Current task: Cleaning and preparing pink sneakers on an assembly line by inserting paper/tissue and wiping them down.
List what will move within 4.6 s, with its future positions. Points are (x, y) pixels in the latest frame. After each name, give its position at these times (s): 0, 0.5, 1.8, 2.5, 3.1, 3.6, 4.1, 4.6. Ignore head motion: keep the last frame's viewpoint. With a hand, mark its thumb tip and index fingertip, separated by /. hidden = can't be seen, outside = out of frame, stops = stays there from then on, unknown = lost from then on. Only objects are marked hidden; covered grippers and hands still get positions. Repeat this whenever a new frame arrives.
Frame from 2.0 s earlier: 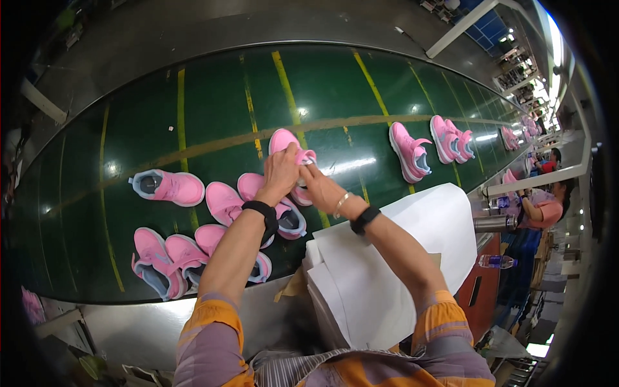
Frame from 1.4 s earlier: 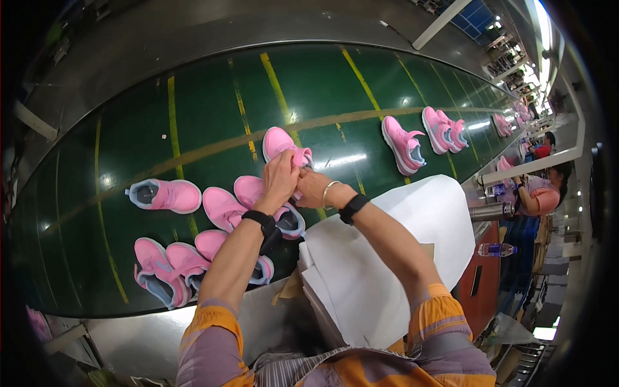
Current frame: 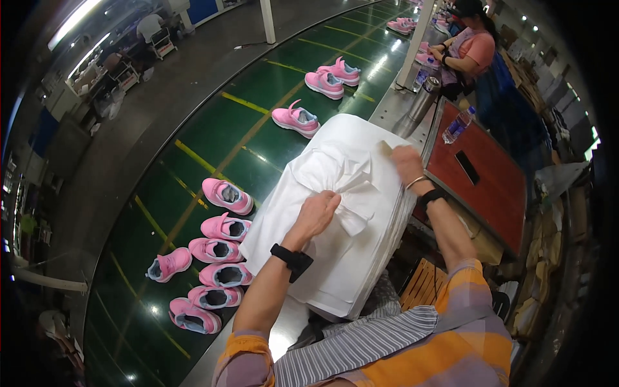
pink sneaker: (226, 228) (226, 228) (226, 228) (226, 228) (226, 219) (199, 227) (195, 223) (197, 220)
small tan block: (385, 150) (370, 187) (356, 203) stops
white tissue paper: (329, 189) (294, 200) (293, 238) (315, 245) (334, 249) (215, 226) (215, 221) (217, 218)
left hand: (340, 196)/(333, 198) (284, 204)/(288, 190) (299, 254)/(313, 231) (233, 266)/(225, 257) (243, 232)/(237, 228) (209, 225)/(203, 222) (200, 215)/(198, 213) (205, 217)/(202, 214)
right hand: (393, 156)/(392, 155) (371, 193)/(373, 182) (303, 291)/(340, 245) (320, 272)/(325, 242) (345, 266)/(347, 241) (238, 232)/(218, 219) (222, 229)/(211, 215) (221, 212)/(212, 203)

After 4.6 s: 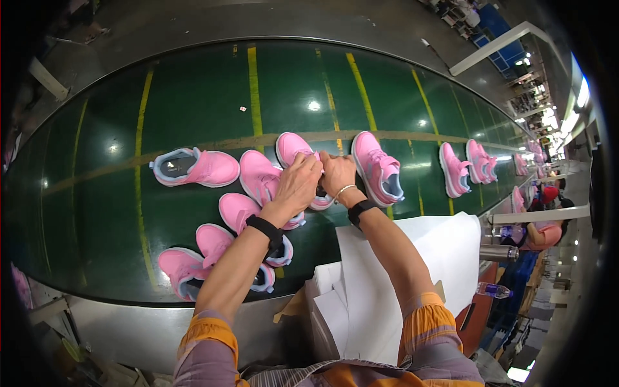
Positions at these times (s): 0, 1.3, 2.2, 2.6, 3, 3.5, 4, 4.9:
pink sneaker: (303, 166) (319, 162) stops
pink sneaker: (265, 184) (265, 184) (265, 184) (265, 184) (265, 184) (265, 184) (271, 183) (282, 175)
small tan block: (439, 290) (483, 296) (426, 324) (426, 324) (426, 324) (426, 324) hidden hidden
white tissue paper: (321, 184) (354, 206) hidden hidden hidden hidden hidden hidden
white tissue paper: (401, 281) (402, 271) (400, 307) (412, 320) (332, 372) (325, 279) (295, 194) (301, 179)
left hand: (319, 177)/(319, 170) (423, 294)/(414, 282) (388, 319)/(403, 311) (353, 341)/(369, 280) outside (279, 244)/(269, 239) (285, 178)/(280, 175) (298, 167)/(293, 164)
right hand: (326, 179)/(328, 163) (462, 299)/(462, 296) (414, 331)/(429, 327) outside/(424, 351) outside/(361, 358) (326, 312)/(340, 278) (302, 203)/(305, 195) (294, 200)/(289, 180)

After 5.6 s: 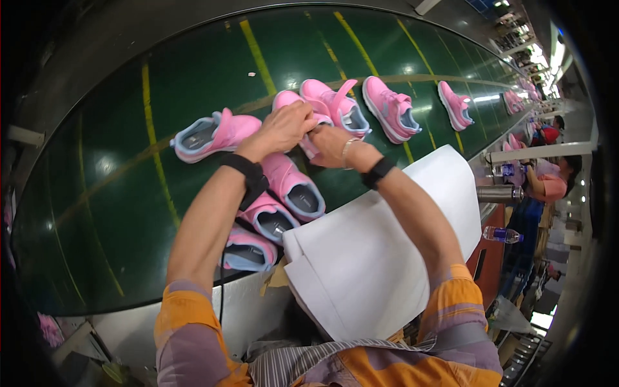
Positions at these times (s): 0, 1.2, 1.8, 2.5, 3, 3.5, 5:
pink sneaker: (301, 122) (316, 129) stops
pink sneaker: (217, 134) (217, 134) (217, 134) (217, 134) (217, 134) (217, 134) (299, 170)
small tan block: hidden (415, 249) (461, 233) (415, 264) (430, 284) (430, 284) hidden
white tissue paper: (314, 133) (350, 176) hidden hidden hidden hidden hidden
white tissue paper: (377, 252) (377, 252) (377, 252) (389, 244) (361, 301) (342, 315) (401, 263)
left hand: (306, 120)/(300, 117) (355, 275)/(375, 250) (384, 272)/(413, 248) (400, 245)/(390, 229) (370, 298)/(383, 282) (341, 339)/(341, 297) (303, 176)/(296, 156)
right hand: (317, 158)/(316, 146) (397, 263)/(423, 248) (450, 246)/(450, 244) (421, 276)/(422, 270) (382, 319)/(405, 315) (370, 350)/(380, 335) (396, 291)/(419, 271)

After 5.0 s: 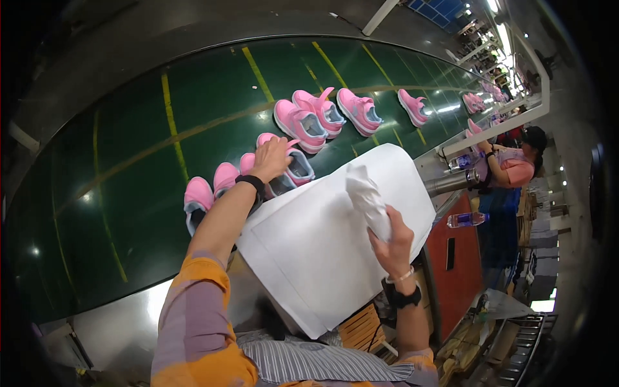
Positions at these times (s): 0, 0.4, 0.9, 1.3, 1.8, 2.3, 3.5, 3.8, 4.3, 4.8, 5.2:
pink sneaker: (285, 159) (272, 151) (269, 140) (271, 139) (278, 136) stops
pink sneaker: (253, 166) (253, 166) (253, 166) (253, 166) (253, 166) (253, 166) (253, 166) (253, 166) (253, 166) (275, 163) (183, 185)
small tan block: hidden hidden hidden hidden (398, 234) (403, 227) (382, 247) stops
white tissue paper: (368, 201) (288, 156) (285, 150) (282, 146) (286, 144) (286, 144) hidden hidden hidden hidden hidden
white tissue paper: (324, 242) (324, 242) (324, 242) (324, 242) (324, 242) (340, 218) (339, 199) (293, 264) (293, 260) (361, 266) (357, 250)
left hand: (288, 160)/(283, 145) (280, 149)/(275, 142) (273, 141)/(272, 132) (271, 138)/(267, 126) (336, 256)/(363, 233) (355, 234)/(346, 227) (301, 236)/(297, 197) (321, 295)/(299, 247) (311, 263)/(278, 227) (274, 192)/(280, 190) (181, 201)/(182, 198)
right hand: (370, 231)/(385, 206) (297, 165)/(290, 149) (286, 152)/(288, 133) (293, 147)/(298, 132) (389, 239)/(400, 228) (397, 233)/(396, 227) (348, 281)/(343, 246) (274, 358)/(342, 288) (292, 312)/(305, 264) (352, 288)/(371, 270) (350, 274)/(367, 250)

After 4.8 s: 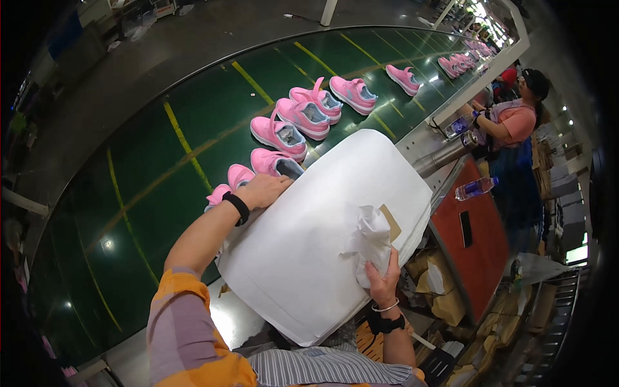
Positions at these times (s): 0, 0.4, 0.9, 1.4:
pink sneaker: (276, 164) (198, 201) (186, 206) (181, 202)
white tissue paper: (371, 242) (360, 226) (204, 206) (203, 204)
left hand: (280, 190)/(286, 187) (200, 215)/(199, 212) (187, 197)/(180, 197) (183, 197)/(177, 195)
right hand: (365, 263)/(380, 243) (358, 248)/(370, 223) (211, 215)/(204, 195) (203, 214)/(196, 197)

